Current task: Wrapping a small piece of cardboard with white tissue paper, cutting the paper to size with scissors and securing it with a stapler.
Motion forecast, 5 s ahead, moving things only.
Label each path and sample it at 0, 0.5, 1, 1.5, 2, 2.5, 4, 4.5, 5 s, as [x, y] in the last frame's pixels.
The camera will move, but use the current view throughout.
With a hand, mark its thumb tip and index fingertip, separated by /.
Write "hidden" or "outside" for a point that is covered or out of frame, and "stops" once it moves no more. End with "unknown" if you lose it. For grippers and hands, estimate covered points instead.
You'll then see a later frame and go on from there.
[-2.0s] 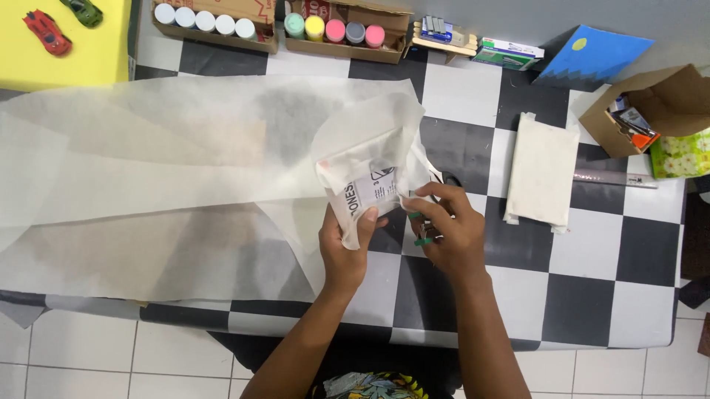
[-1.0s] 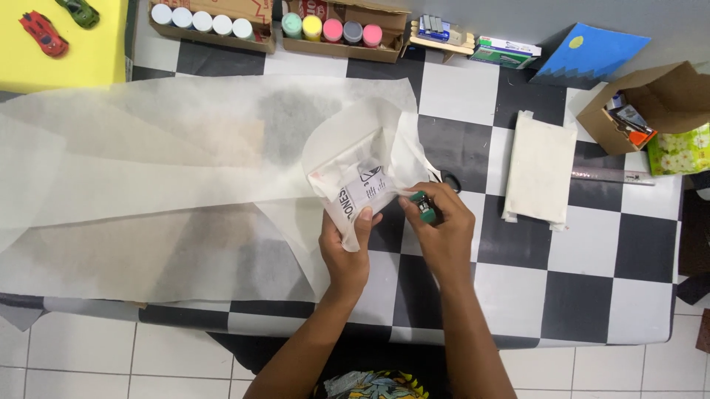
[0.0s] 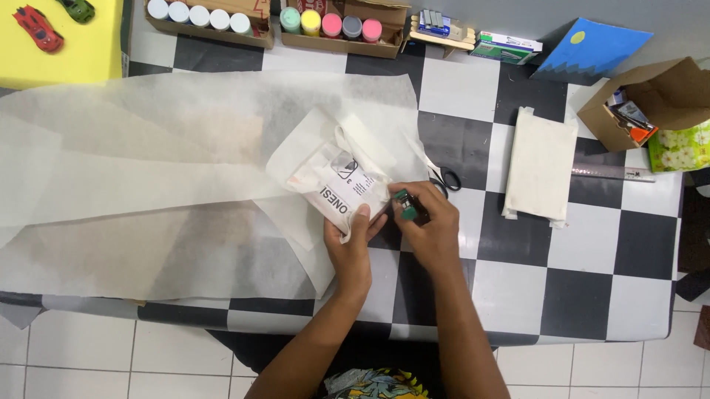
small cardboard piece wrapped in white tissue: [342, 185] [349, 181] [352, 180] [357, 178] [354, 177] [351, 169] [373, 160] [379, 168] [386, 173]
small green stapler: [405, 205] [424, 199] [419, 212] [426, 209] [429, 195] [426, 203] [406, 222] [399, 222] [396, 222]
left hand: [366, 203]/[349, 195] [371, 202]/[353, 190] [372, 204]/[357, 192] [373, 202]/[356, 191] [391, 201]/[366, 188] [389, 180]/[374, 174] [386, 206]/[383, 200] [383, 212]/[380, 195] [383, 215]/[382, 198]
right hand: [394, 202]/[390, 186] [395, 196]/[404, 185] [398, 193]/[402, 191] [400, 195]/[403, 196] [393, 205]/[407, 188] [389, 208]/[399, 197] [391, 240]/[410, 204] [392, 232]/[402, 210] [394, 233]/[406, 216]

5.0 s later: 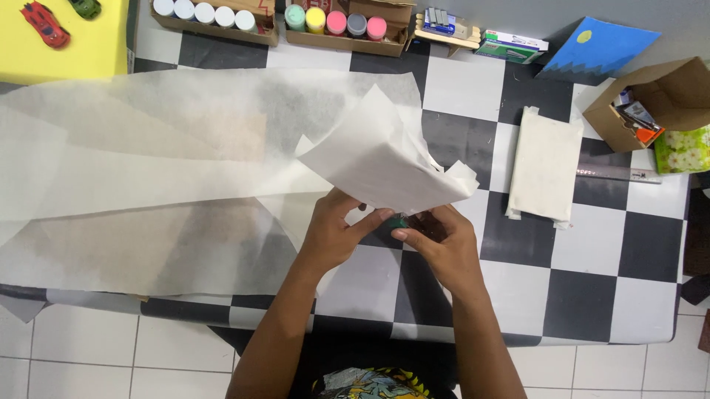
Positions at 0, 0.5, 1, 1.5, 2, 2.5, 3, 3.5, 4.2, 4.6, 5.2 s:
small cardboard piece wrapped in white tissue: [388, 172] [390, 162] [393, 155] [391, 155] [389, 148] [390, 153] [396, 148] [400, 153] [383, 148] [363, 163] [365, 155]
small green stapler: [398, 221] [394, 215] [388, 205] [391, 204] [388, 198] [396, 196] [404, 194] [453, 198] [438, 214] [436, 227] [405, 215]
left hand: [386, 214]/[385, 196] [388, 207]/[383, 192] [388, 192]/[383, 185] [387, 191]/[381, 190] [406, 208]/[391, 188] [404, 190]/[398, 178] [373, 174]/[375, 172] [369, 182]/[371, 174] [393, 196]/[385, 173] [396, 193]/[401, 173] [391, 187]/[387, 180]
right hand: [396, 232]/[409, 214] [391, 225]/[403, 208] [384, 215]/[398, 204] [387, 213]/[398, 207] [387, 204]/[395, 203] [388, 197]/[394, 205] [402, 201]/[408, 192] [425, 187]/[435, 178] [410, 205]/[428, 189] [411, 202]/[433, 195] [397, 193]/[393, 191]

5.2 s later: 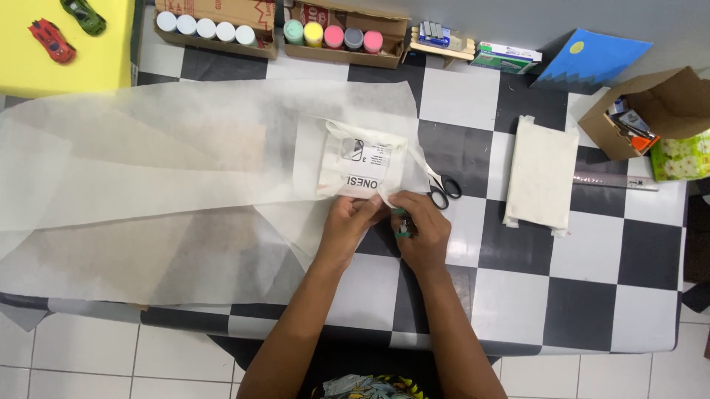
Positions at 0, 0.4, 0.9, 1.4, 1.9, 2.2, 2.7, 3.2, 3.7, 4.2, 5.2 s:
small cardboard piece wrapped in white tissue: [362, 164] [365, 165] [366, 167] [366, 170] [358, 170] [357, 175] [353, 169] [355, 171] [356, 173] [356, 177] [360, 180]
small green stapler: [402, 223] [411, 220] [409, 217] [414, 215] [421, 208] [419, 207] [403, 224] [411, 218] [411, 223] [425, 212] [430, 224]
left hand: [388, 196]/[385, 188] [390, 193]/[383, 187] [388, 192]/[384, 188] [393, 191]/[389, 190] [393, 191]/[383, 189] [394, 187]/[380, 189] [388, 190]/[373, 181] [390, 190]/[375, 184] [397, 193]/[375, 185] [394, 198]/[371, 180] [380, 198]/[369, 188]
right hand: [393, 201]/[389, 199] [397, 200]/[393, 199] [389, 203]/[388, 198] [393, 201]/[391, 199] [392, 204]/[404, 195] [393, 197]/[400, 195] [390, 203]/[390, 200] [393, 200]/[395, 198] [394, 202]/[393, 201] [400, 206]/[399, 208] [401, 208]/[405, 207]

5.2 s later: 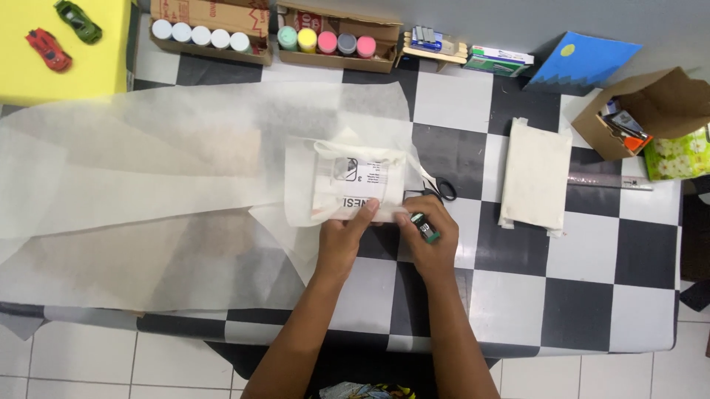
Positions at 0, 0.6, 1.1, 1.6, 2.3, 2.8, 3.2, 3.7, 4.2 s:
small green stapler: [425, 227] [427, 219] [427, 224] [416, 226] [433, 221] [418, 233] [406, 244] [425, 222] [424, 230]
left hand: [375, 202]/[365, 192] [393, 209]/[381, 182] [380, 201]/[365, 184] [379, 200]/[375, 192] [393, 217]/[383, 195] [387, 207]/[377, 191] [389, 201]/[374, 189] [389, 203]/[370, 181] [396, 205]/[388, 187]
right hand: [396, 211]/[400, 210] [404, 201]/[408, 202] [405, 206]/[410, 204] [388, 221]/[392, 215] [399, 216]/[406, 211] [392, 212]/[396, 211] [390, 215]/[385, 214] [397, 210]/[398, 209] [397, 214]/[403, 211]

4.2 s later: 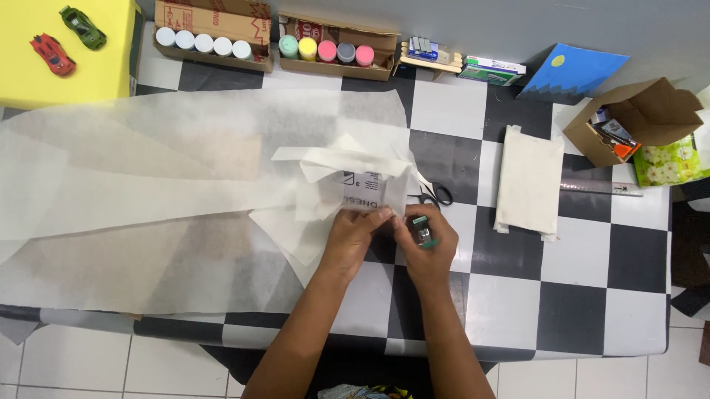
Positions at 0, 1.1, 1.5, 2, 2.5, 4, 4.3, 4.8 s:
small cardboard piece wrapped in white tissue: [355, 186] [356, 176] [350, 170] [356, 180] stops
small green stapler: [422, 232] [407, 250] [401, 217] [396, 222] [395, 219] [389, 215] stops
left hand: [395, 207]/[386, 190] [385, 210]/[374, 209] [383, 203]/[365, 195] [389, 213]/[377, 206] [384, 213]/[375, 207] stops
right hand: [395, 216]/[401, 213] [396, 215]/[395, 215] [394, 228]/[390, 205] [390, 231]/[395, 207] [389, 226]/[390, 208] [384, 221]/[385, 204] stops

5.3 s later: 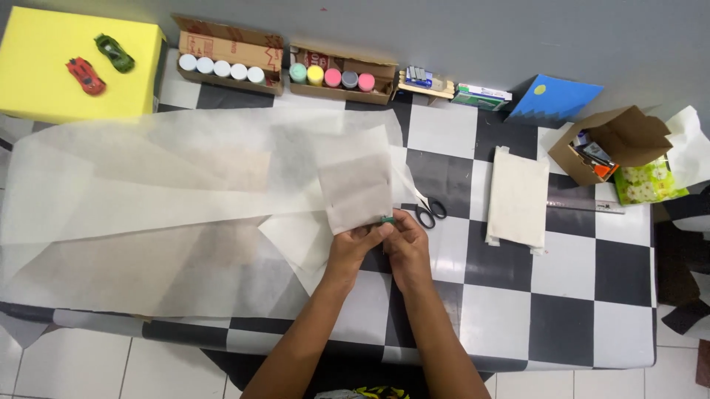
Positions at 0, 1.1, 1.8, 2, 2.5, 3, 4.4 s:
small cardboard piece wrapped in white tissue: [357, 188] [344, 186] [380, 222] [379, 227] [373, 213] [356, 207] [386, 254]
small green stapler: [387, 219] [398, 222] [424, 238] [422, 241] [439, 231] [418, 233] [436, 221]
left hand: [396, 225]/[383, 209] [356, 208]/[349, 198] [363, 224]/[346, 198] [362, 225]/[350, 207] [356, 226]/[361, 222] [388, 235]/[389, 230] [368, 235]/[373, 211]
right hand: [385, 223]/[381, 210] [395, 228]/[391, 211] [389, 239]/[401, 225] [380, 243]/[393, 226] [415, 224]/[421, 215] [398, 230]/[407, 222] [413, 225]/[419, 212]

